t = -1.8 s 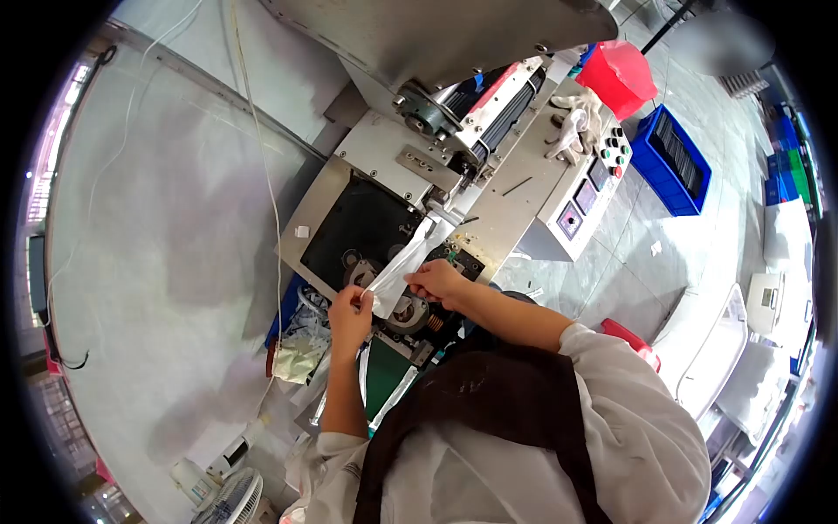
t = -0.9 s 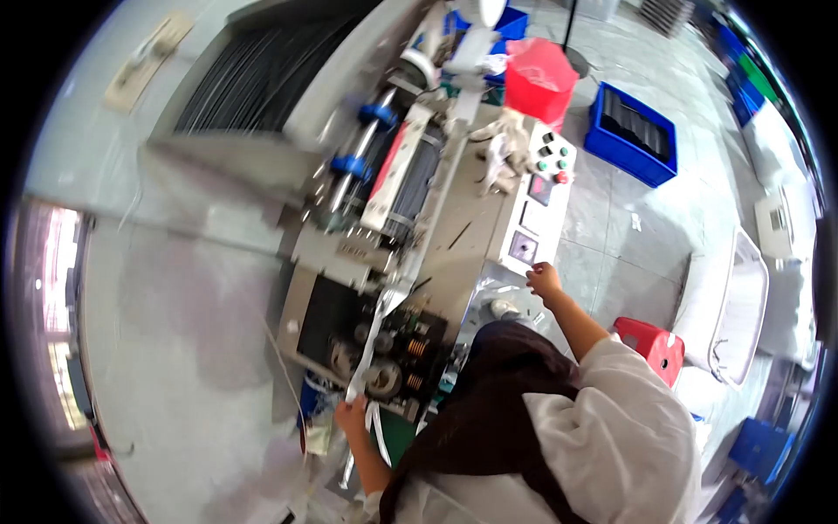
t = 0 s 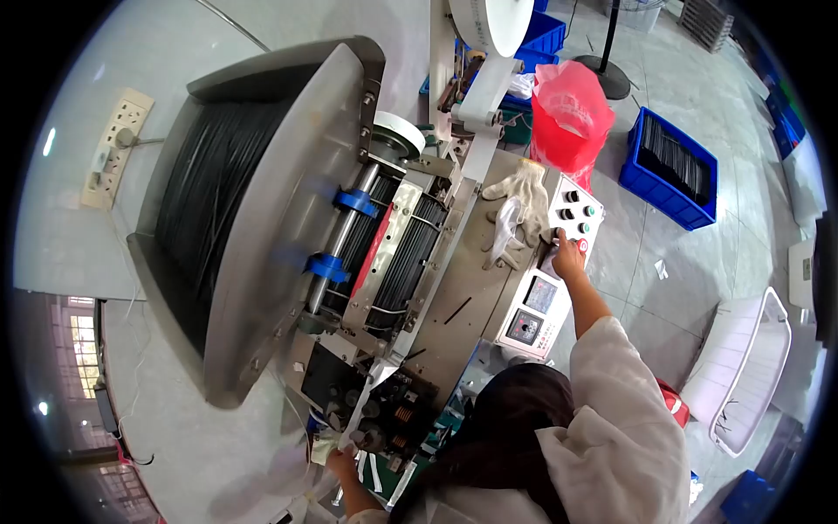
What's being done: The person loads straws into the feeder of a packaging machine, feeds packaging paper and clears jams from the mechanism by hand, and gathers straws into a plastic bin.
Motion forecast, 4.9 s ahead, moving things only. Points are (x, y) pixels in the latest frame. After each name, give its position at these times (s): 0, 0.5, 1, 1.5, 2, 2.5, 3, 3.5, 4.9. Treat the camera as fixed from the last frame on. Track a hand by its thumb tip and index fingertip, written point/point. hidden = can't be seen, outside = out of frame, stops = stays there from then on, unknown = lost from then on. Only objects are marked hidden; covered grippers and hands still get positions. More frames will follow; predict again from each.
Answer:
white packaging paper strip: (359, 410) (359, 411) (357, 443) outside outside outside outside hidden hidden
left hand: (348, 446)/(344, 456) (344, 452)/(340, 461) (341, 491)/(336, 495) outside outside outside outside outside outside
right hand: (560, 258)/(563, 228) (541, 379)/(549, 366) (528, 379)/(534, 362) (492, 391)/(493, 377) (373, 511)/(365, 503) (388, 498)/(379, 490) (394, 496)/(384, 488) (399, 496)/(391, 486) (559, 474)/(551, 458)

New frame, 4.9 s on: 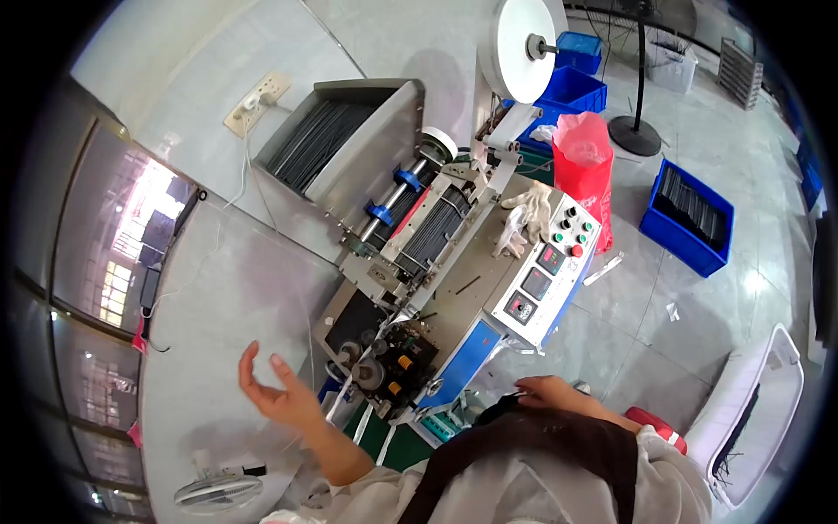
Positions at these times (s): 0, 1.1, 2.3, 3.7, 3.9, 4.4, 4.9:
large white plastic bin: (746, 419) (746, 419) (744, 425) (734, 367) stops
bundle of black straws: hidden hidden hidden (739, 391) (745, 399) (748, 399) (767, 398)
left hand: (272, 358)/(248, 353) (788, 178)/(786, 163) (779, 340)/(780, 334) (757, 365)/(756, 356) (758, 362)/(761, 355) (756, 378)/(749, 375) (770, 382)/(761, 379)
right hand: (521, 402)/(517, 386) (768, 343)/(768, 343) (729, 428)/(718, 430) (755, 378)/(751, 393) (737, 401)/(729, 413) (745, 407)/(735, 415) (771, 390)/(760, 408)

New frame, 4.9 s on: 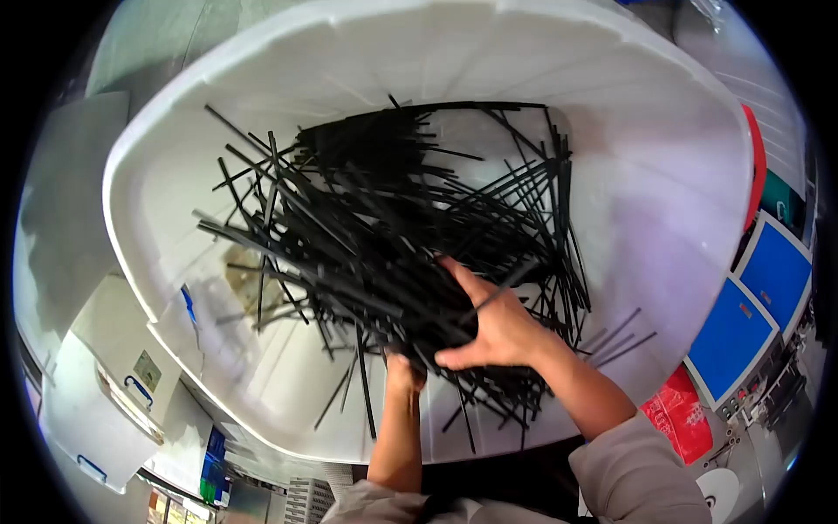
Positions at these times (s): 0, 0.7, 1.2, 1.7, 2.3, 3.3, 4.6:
bundle of black straws: (373, 275) (420, 202) (390, 216) (385, 235) (420, 219) (458, 199) (534, 177)
left hand: (404, 334)/(408, 302) (386, 261)/(393, 275) (414, 254)/(417, 243) (400, 305)/(398, 270) (425, 270)/(415, 244) (467, 248)/(459, 216) (552, 189)/(536, 170)
right hand: (447, 348)/(447, 254) (487, 172)/(511, 134) (430, 259)/(423, 219) (455, 350)/(444, 253) (444, 304)/(472, 222) (470, 282)/(481, 227) (529, 221)/(543, 166)

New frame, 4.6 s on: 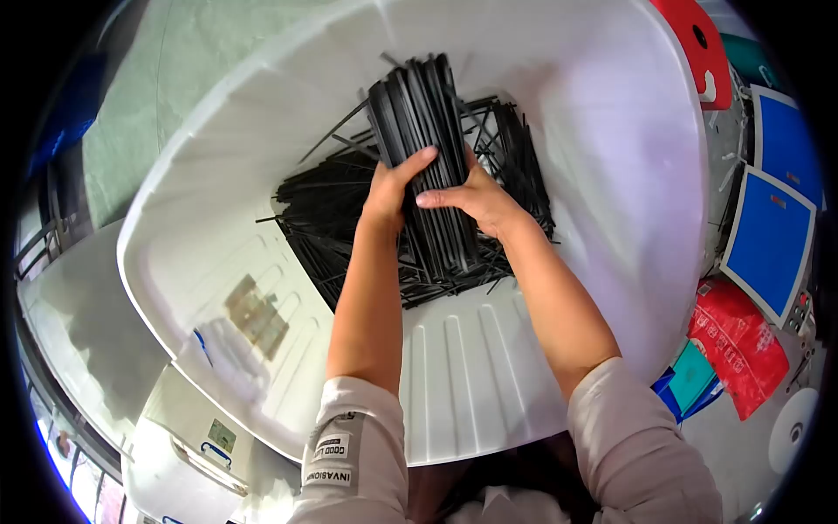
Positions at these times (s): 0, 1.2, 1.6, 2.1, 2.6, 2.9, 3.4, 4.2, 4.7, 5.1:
bundle of black straws: (426, 170) (417, 294) (546, 415) hidden hidden hidden hidden hidden hidden hidden
left hand: (436, 175)/(432, 160) (437, 310)/(422, 287) (556, 453)/(534, 394) unknown
right hand: (430, 214)/(443, 152) (434, 335)/(426, 292) (561, 493)/(560, 387) unknown

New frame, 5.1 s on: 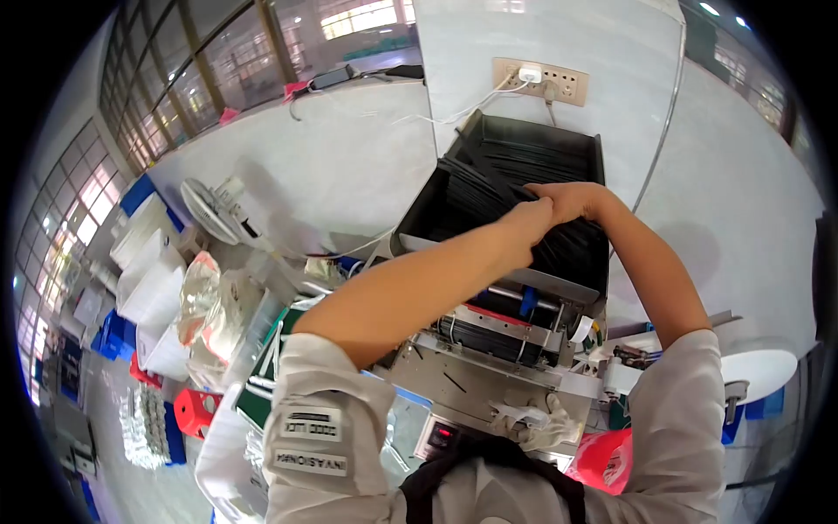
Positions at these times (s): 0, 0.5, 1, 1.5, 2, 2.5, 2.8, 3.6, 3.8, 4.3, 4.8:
left hand: (546, 204)/(531, 218) (393, 210)/(409, 197) (405, 223)/(415, 221) stops
right hand: (535, 240)/(528, 196) (539, 251)/(518, 180) (547, 177)/(547, 131) (546, 251)/(532, 189) (519, 252)/(508, 178) (527, 187)/(540, 152) (519, 241)/(530, 197) (519, 243)/(507, 202) (521, 227)/(517, 192) (522, 168)/(514, 152) (506, 143)/(497, 144)

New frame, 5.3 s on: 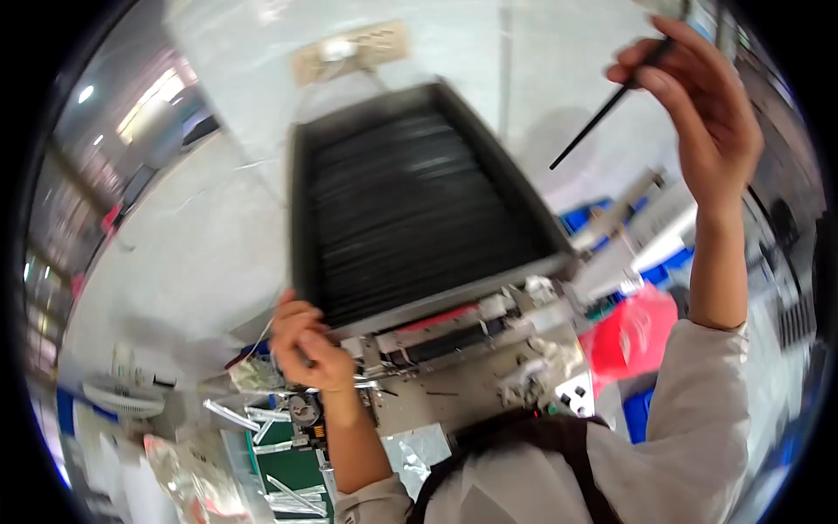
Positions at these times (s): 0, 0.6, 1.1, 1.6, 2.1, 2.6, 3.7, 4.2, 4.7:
left hand: (306, 326)/(309, 315) (298, 321)/(305, 312) (304, 323)/(306, 314) (308, 326)/(306, 319) (300, 330)/(303, 327) (317, 277)/(306, 271) (355, 257)/(327, 248) (355, 259)/(333, 252) (361, 259)/(339, 258)
right hand: (648, 77)/(634, 20) (668, 255)/(683, 224) (409, 242)/(348, 176) (377, 167)/(352, 122) (438, 311)/(415, 271) (663, 163)/(660, 130) (628, 228)/(635, 221) (679, 153)/(676, 146) (655, 175)/(665, 172)

